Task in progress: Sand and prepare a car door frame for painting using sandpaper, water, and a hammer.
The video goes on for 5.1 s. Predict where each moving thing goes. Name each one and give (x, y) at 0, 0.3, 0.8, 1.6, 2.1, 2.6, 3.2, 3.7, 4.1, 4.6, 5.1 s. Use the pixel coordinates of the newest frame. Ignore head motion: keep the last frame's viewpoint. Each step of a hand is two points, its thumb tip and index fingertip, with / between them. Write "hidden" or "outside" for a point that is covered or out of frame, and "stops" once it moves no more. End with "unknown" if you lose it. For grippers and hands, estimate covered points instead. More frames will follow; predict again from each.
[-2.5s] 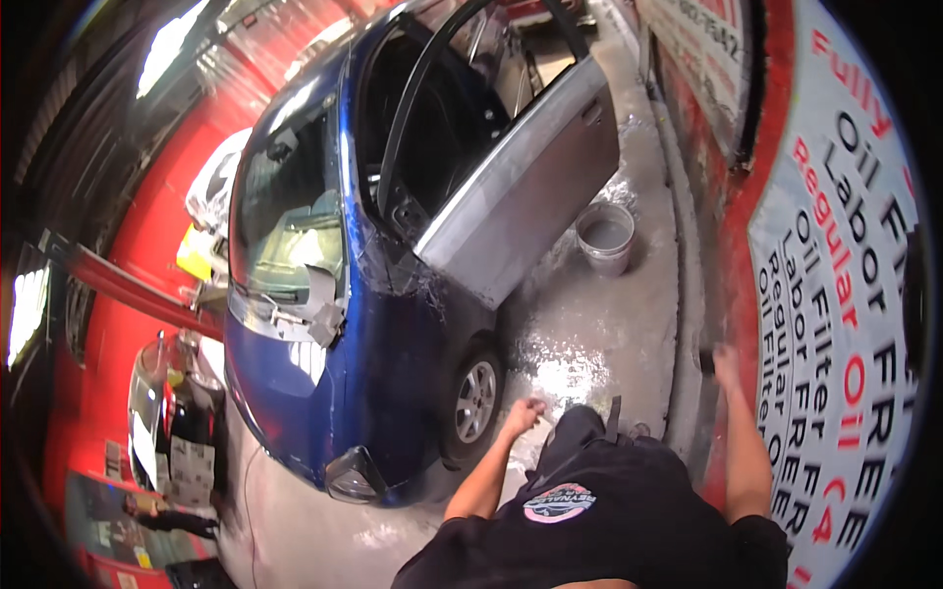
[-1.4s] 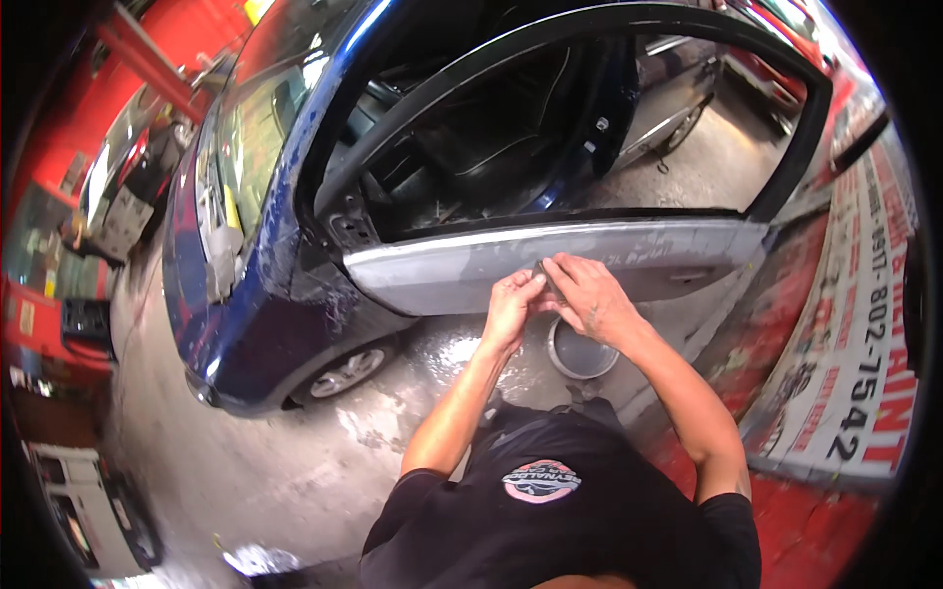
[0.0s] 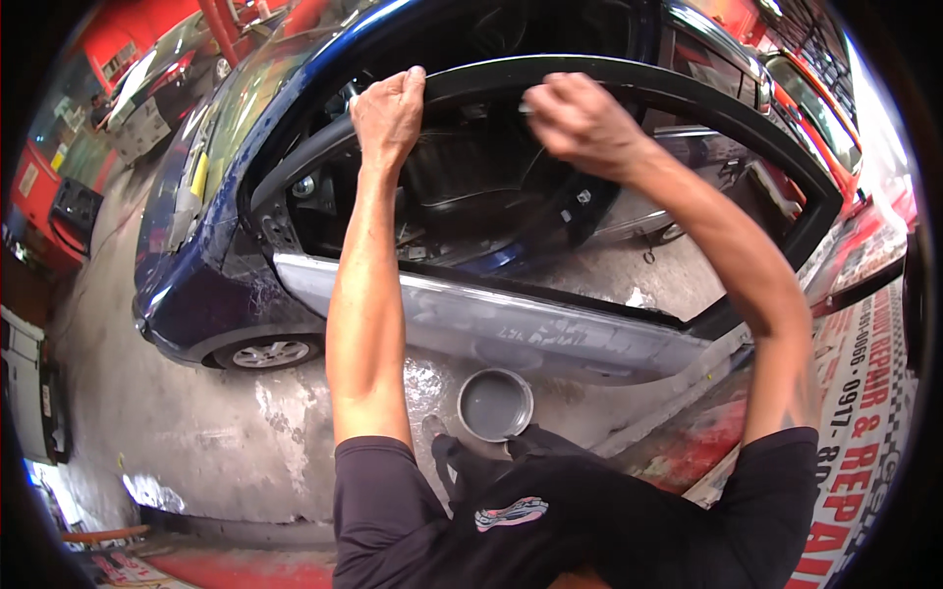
dark folded sandpaper: (529, 107) (672, 115) (665, 119) (655, 99) (564, 87) (526, 90) (550, 70) (386, 112) (358, 131) (309, 162) (281, 185)
left hand: (415, 66)/(408, 100) (418, 64)/(411, 100) (414, 65)/(415, 98) (416, 77)/(407, 99) (416, 75)/(407, 99) (410, 77)/(403, 100) (409, 104)/(406, 96) (478, 244)/(465, 261) (480, 248)/(469, 265) (478, 250)/(474, 262) (487, 252)/(485, 263)
right hand: (559, 122)/(557, 113) (665, 134)/(659, 120) (665, 136)/(653, 112) (663, 116)/(649, 92) (586, 97)/(586, 90) (562, 93)/(570, 97) (565, 77)/(566, 69) (411, 109)/(416, 105) (383, 130)/(384, 125) (329, 158)/(326, 152) (296, 181)/(291, 180)

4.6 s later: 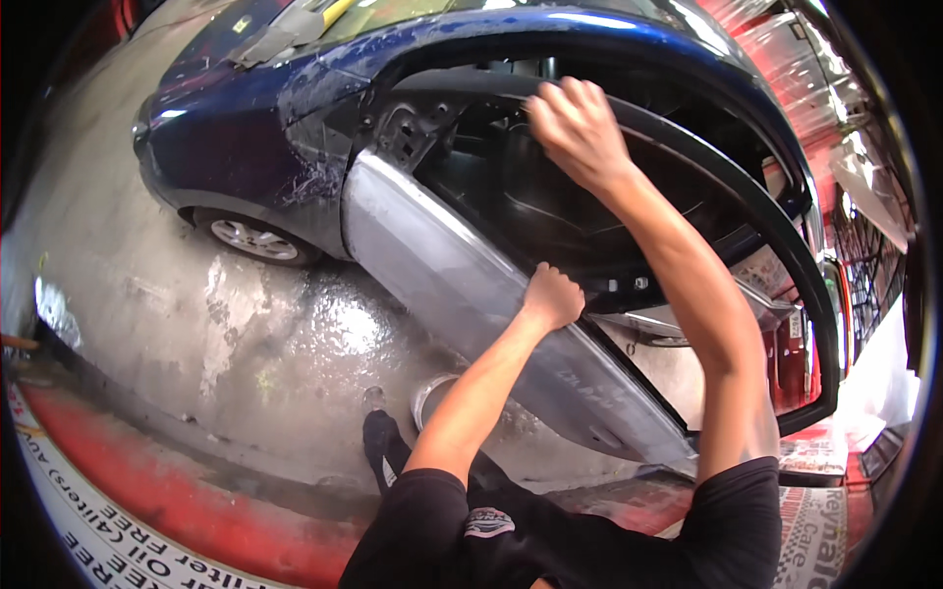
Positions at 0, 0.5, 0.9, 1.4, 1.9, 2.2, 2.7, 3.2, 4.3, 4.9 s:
dark folded sandpaper: (533, 106) (464, 95) (427, 88) (441, 94) (408, 85) (442, 97) (486, 81) (545, 110) (728, 200) (739, 208)
left hand: (575, 293)/(559, 299) (579, 299)/(567, 306) (578, 302)/(569, 305) (572, 307)/(566, 309) (581, 307)/(576, 309) (576, 310)/(571, 310) (577, 306)/(572, 308) (576, 301)/(562, 307) (567, 273)/(551, 277) (567, 278)/(552, 281)
right hand: (559, 123)/(562, 115) (484, 106)/(484, 101) (450, 101)/(442, 93) (439, 106)/(430, 97) (423, 92)/(414, 87) (442, 101)/(434, 95) (501, 103)/(490, 92) (569, 130)/(569, 119) (738, 213)/(742, 199) (732, 208)/(735, 196)

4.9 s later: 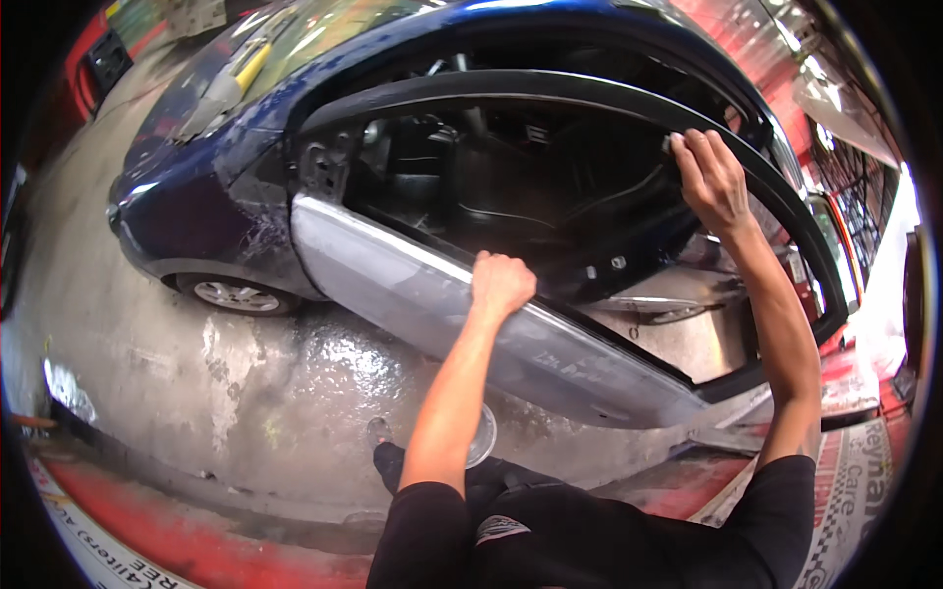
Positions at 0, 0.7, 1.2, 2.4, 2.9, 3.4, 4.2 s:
dark folded sandpaper: (672, 144) (399, 118) (373, 131) (730, 179) (793, 217) (726, 340) (780, 298)
left hand: (526, 273)/(513, 279) (533, 282)/(523, 291) (528, 294)/(518, 301) (513, 286)/(499, 291) (500, 282)/(485, 285) (696, 359)/(694, 328) (804, 281)/(791, 278)
right hand: (666, 147)/(662, 131) (426, 135)/(421, 123) (397, 139)/(390, 130) (739, 211)/(747, 215) (785, 242)/(794, 248) (732, 358)/(746, 352) (621, 379)/(623, 380)

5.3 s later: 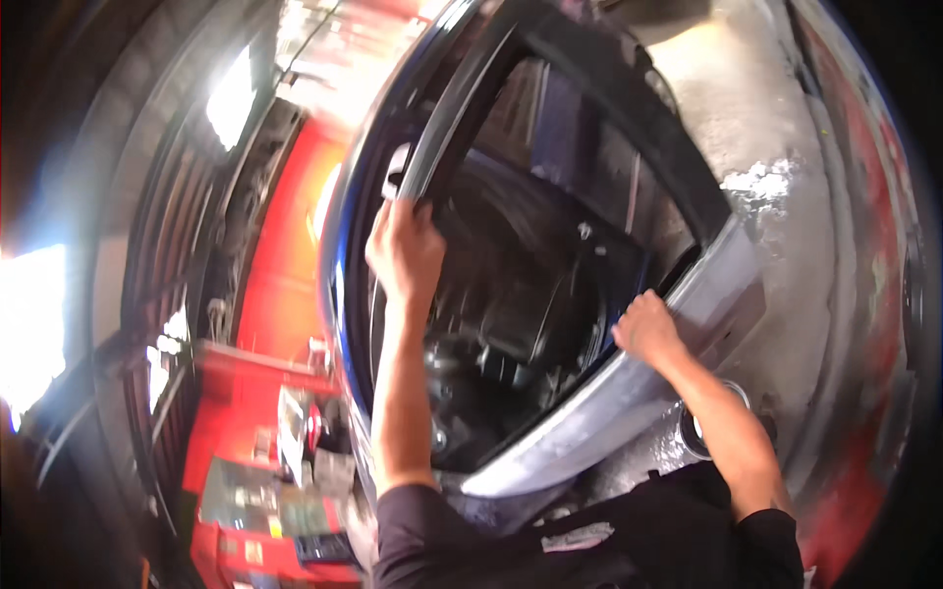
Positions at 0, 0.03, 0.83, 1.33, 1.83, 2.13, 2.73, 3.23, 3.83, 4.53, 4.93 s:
dark folded sandpaper: (417, 211) (406, 212) (440, 126) (466, 56) (474, 57) (494, 11) outside (491, 37) outside (511, 3) (492, 33)
left hand: (427, 189)/(418, 188) (416, 212)/(409, 210) (454, 125)/(443, 127) (479, 63)/(456, 59) (483, 65)/(463, 62) (501, 27)/(477, 21) (512, 10)/(490, 7) (503, 46)/(480, 43) (523, 8)/(502, 5) (517, 22)/(500, 18) (503, 42)/(484, 42)

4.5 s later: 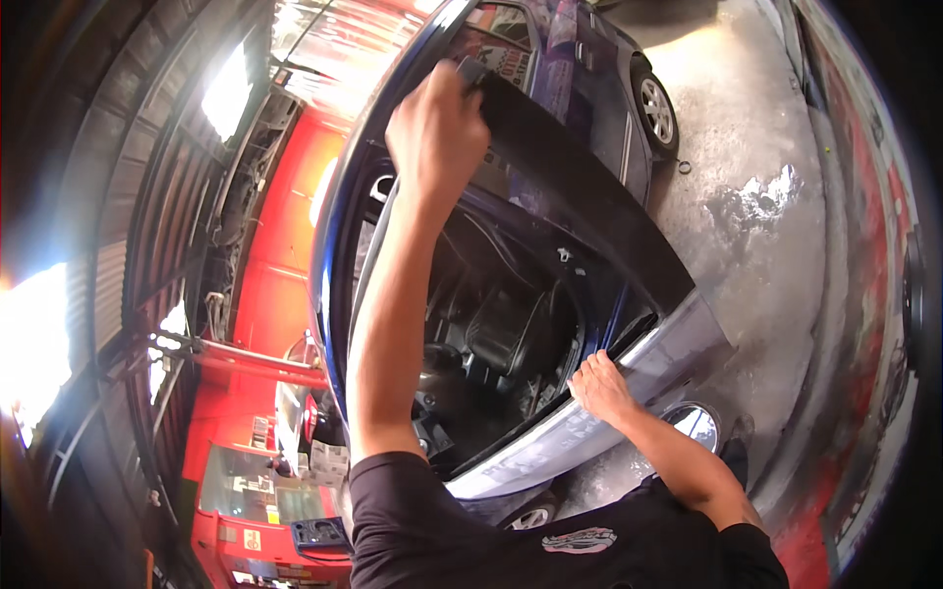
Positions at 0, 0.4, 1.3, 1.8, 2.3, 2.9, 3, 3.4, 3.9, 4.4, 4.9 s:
dark folded sandpaper: (469, 74) (446, 116) (479, 67) (371, 51) (443, 103) (555, 127) (573, 242) (503, 398) (588, 488) (660, 490) (667, 433)
left hand: (476, 96)/(456, 94) (458, 125)/(437, 129) (487, 76)/(465, 78) (403, 42)/(383, 41) (455, 110)/(436, 108) (559, 141)/(548, 125) (579, 260)/(577, 234) (476, 390)/(491, 381) (589, 478)/(597, 474) (652, 488)/(656, 480) (682, 440)/(681, 428)
right hand: (569, 386)/(584, 381) (566, 385)/(582, 382) (566, 388)/(581, 382) (569, 386)/(585, 382) (566, 388)/(581, 384) (571, 389)/(587, 382) (573, 391)/(587, 385) (555, 376)/(552, 368) (587, 496)/(592, 468) (667, 505)/(673, 496) (654, 521)/(656, 517)

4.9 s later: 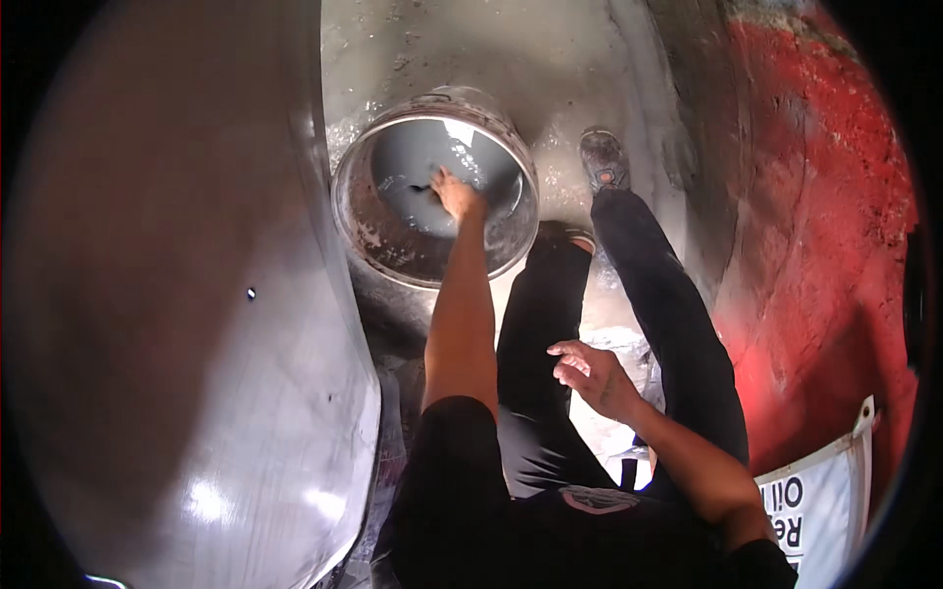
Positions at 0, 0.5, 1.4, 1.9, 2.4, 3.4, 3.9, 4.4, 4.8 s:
dark folded sandpaper: (429, 188) (477, 296) outside hidden hidden hidden hidden hidden hidden
left hand: (461, 173)/(440, 161) (454, 301)/(450, 270) outside outside unknown
right hand: (559, 371)/(555, 354) (557, 335)/(573, 270) outside unknown

